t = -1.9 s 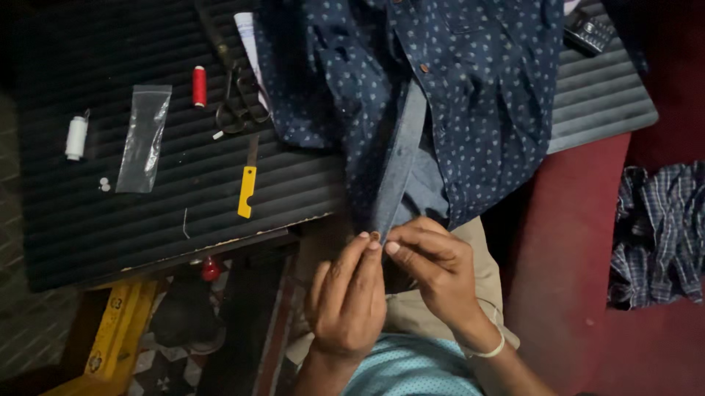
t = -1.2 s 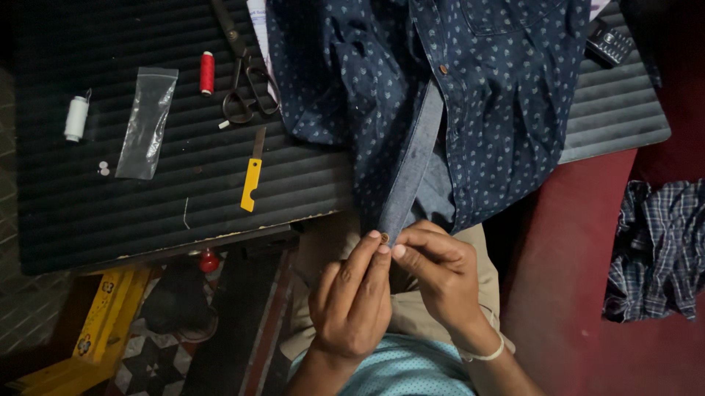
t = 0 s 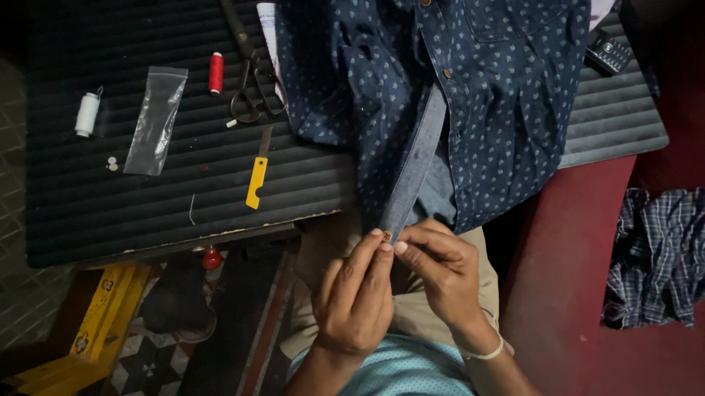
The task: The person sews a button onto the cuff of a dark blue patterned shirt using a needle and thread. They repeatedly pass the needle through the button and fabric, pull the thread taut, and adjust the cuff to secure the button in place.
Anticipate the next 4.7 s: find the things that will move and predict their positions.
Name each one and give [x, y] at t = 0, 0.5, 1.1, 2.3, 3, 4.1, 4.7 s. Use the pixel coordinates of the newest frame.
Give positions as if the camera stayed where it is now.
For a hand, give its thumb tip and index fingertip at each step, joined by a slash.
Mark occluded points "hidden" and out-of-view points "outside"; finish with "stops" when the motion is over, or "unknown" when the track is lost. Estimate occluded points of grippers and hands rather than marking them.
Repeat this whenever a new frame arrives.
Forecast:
small brown button: [387, 235] [387, 235] [394, 238] [408, 243] [402, 239] [387, 224] [377, 228]
left hand: [381, 251]/[383, 240] [382, 252]/[384, 241] [388, 261]/[392, 244] [406, 270]/[407, 253] [403, 274]/[405, 257] [345, 260]/[364, 240] [370, 234]/[362, 236]
right hand: [400, 247]/[395, 240] [401, 249]/[395, 242] [400, 240]/[391, 233] [411, 244]/[407, 228] [408, 243]/[401, 228] [388, 229]/[383, 220] [383, 233]/[378, 223]

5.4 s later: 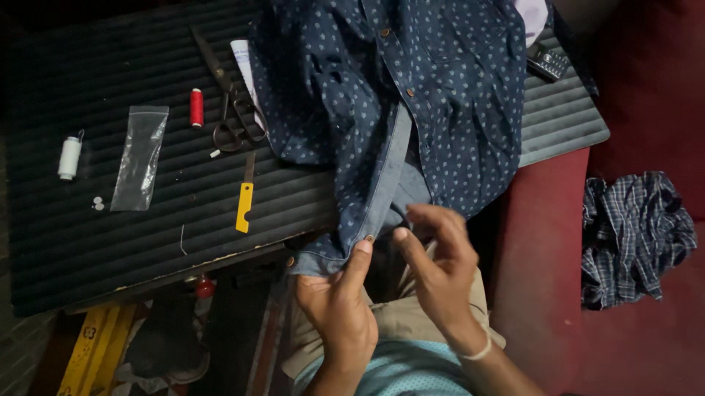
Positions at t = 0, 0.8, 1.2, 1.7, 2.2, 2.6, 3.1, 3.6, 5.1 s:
dark blue patterned shirt: [392, 112] [395, 112] [397, 114] [404, 116] [406, 118] [401, 119] [394, 122] stops
small brown button: [369, 239] [360, 237] [370, 242] [374, 246] [383, 249] [373, 244] [368, 244] stops
sewing needle with red thread: hidden hidden hidden hidden [552, 243] [423, 252] [381, 246] stops
left hand: [363, 246]/[353, 239] [354, 243]/[336, 239] [366, 248]/[360, 246] [367, 257]/[356, 253] [374, 260]/[367, 256] [363, 258]/[358, 254] [354, 265]/[358, 265] [358, 267]/[362, 263] [356, 269]/[350, 262]
right hand: [399, 229]/[408, 209] [483, 196]/[471, 195] [526, 259]/[508, 256] [542, 261]/[524, 258] [570, 261]/[561, 244] [444, 260]/[438, 249] [403, 265]/[393, 243] [394, 266]/[390, 241] [397, 259]/[392, 240]

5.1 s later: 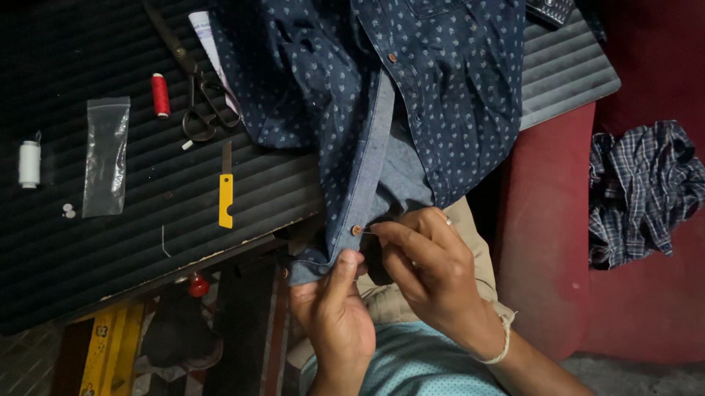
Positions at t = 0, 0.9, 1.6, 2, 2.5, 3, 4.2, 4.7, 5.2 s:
dark blue patterned shirt: [374, 97] [370, 91] [381, 83] [378, 79] [378, 79] [375, 79] [380, 80] stops
sewing needle with red thread: [366, 231] hidden hidden hidden [368, 231] [368, 226] [384, 230] [392, 228] [395, 234]
left hand: [345, 256]/[338, 249] [344, 275]/[348, 266] [370, 270]/[345, 245] [417, 243]/[361, 234] [360, 246]/[356, 232] [354, 241]/[353, 221] [367, 242]/[367, 228] [365, 250]/[378, 236] [380, 253]/[390, 238]
right hand: [387, 244]/[379, 225] [375, 250]/[379, 240] [380, 214]/[377, 227] [380, 214]/[377, 227] [366, 214]/[373, 223] [366, 219]/[370, 225] [511, 208]/[531, 180] [401, 256]/[408, 228] [401, 244]/[404, 235]

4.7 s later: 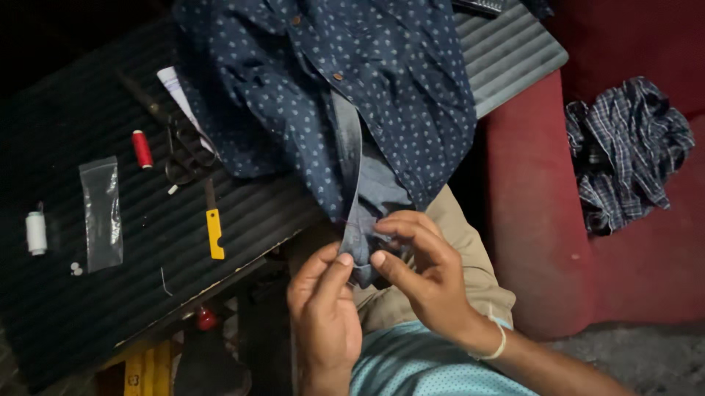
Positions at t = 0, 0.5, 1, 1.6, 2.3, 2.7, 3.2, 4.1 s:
dark blue patterned shirt: [331, 97] [325, 96] [324, 98] [325, 99] [319, 102] [322, 104] [327, 111] [328, 111]
sewing needle with red thread: [367, 234] [363, 241] [371, 253] hidden hidden hidden hidden [429, 258]
left hand: [344, 260]/[354, 245] [355, 261]/[363, 245] [349, 253]/[348, 239] [345, 251]/[351, 239] [366, 253]/[361, 249] [375, 262]/[372, 254] [355, 255]/[360, 248] [350, 257]/[347, 244]
right hand: [378, 260]/[379, 232] [370, 249]/[371, 241] [375, 253]/[382, 247] [472, 243]/[463, 240] [482, 257]/[469, 253] [461, 236]/[457, 232] [479, 221]/[477, 221] [444, 253]/[434, 252]

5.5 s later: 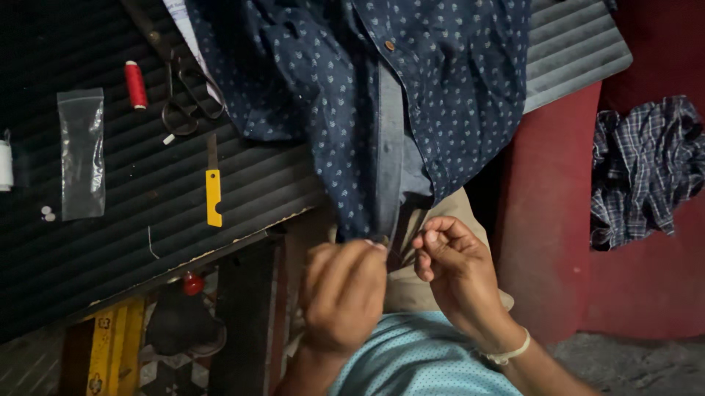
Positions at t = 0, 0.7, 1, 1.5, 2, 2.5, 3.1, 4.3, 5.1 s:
small brown button: [381, 241] hidden hidden hidden hidden hidden [365, 244] stops
sewing needle with red thread: [414, 249] [380, 247] [373, 245] [369, 242] [368, 245] [366, 243] hidden hidden hidden
left hand: [380, 254]/[379, 246] [349, 245]/[346, 231] [353, 245]/[351, 231] [358, 248]/[356, 234] [359, 248]/[355, 234] [363, 252]/[357, 238] [367, 256]/[361, 249] [366, 264]/[361, 250] [371, 264]/[364, 247]
right hand: [432, 230]/[426, 227] [397, 255]/[385, 250] [390, 252]/[379, 249] [385, 250]/[373, 244] [382, 251]/[372, 244] [377, 249]/[367, 245] [379, 244]/[371, 238] [386, 242]/[376, 234] [384, 245]/[378, 239]

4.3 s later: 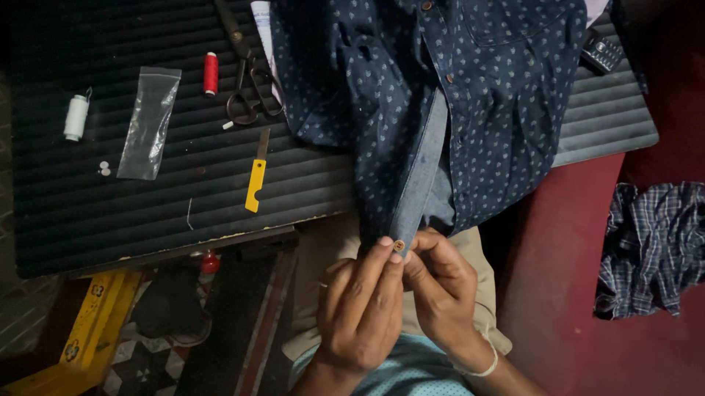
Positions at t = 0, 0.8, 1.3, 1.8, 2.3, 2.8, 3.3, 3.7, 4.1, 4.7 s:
dark blue patterned shirt: [427, 108] [425, 106] [426, 105] [423, 104] [421, 101] [428, 101] [431, 92] [432, 96] [423, 98] [421, 97]
left hand: [393, 265]/[393, 249] [397, 266]/[396, 247] [398, 265]/[395, 248] [396, 261]/[394, 247] [392, 262]/[391, 250] [391, 271]/[395, 257] [386, 274]/[398, 256] [393, 267]/[398, 255] [391, 280]/[397, 260] [394, 262]/[397, 256]
right hand: [408, 253]/[399, 245] [406, 255]/[402, 248] [406, 249]/[402, 243] [404, 253]/[402, 241] [432, 252]/[440, 231] [403, 257]/[399, 241] [402, 246]/[407, 237] [400, 249]/[399, 242] [421, 224]/[419, 227] [561, 218]/[578, 214]

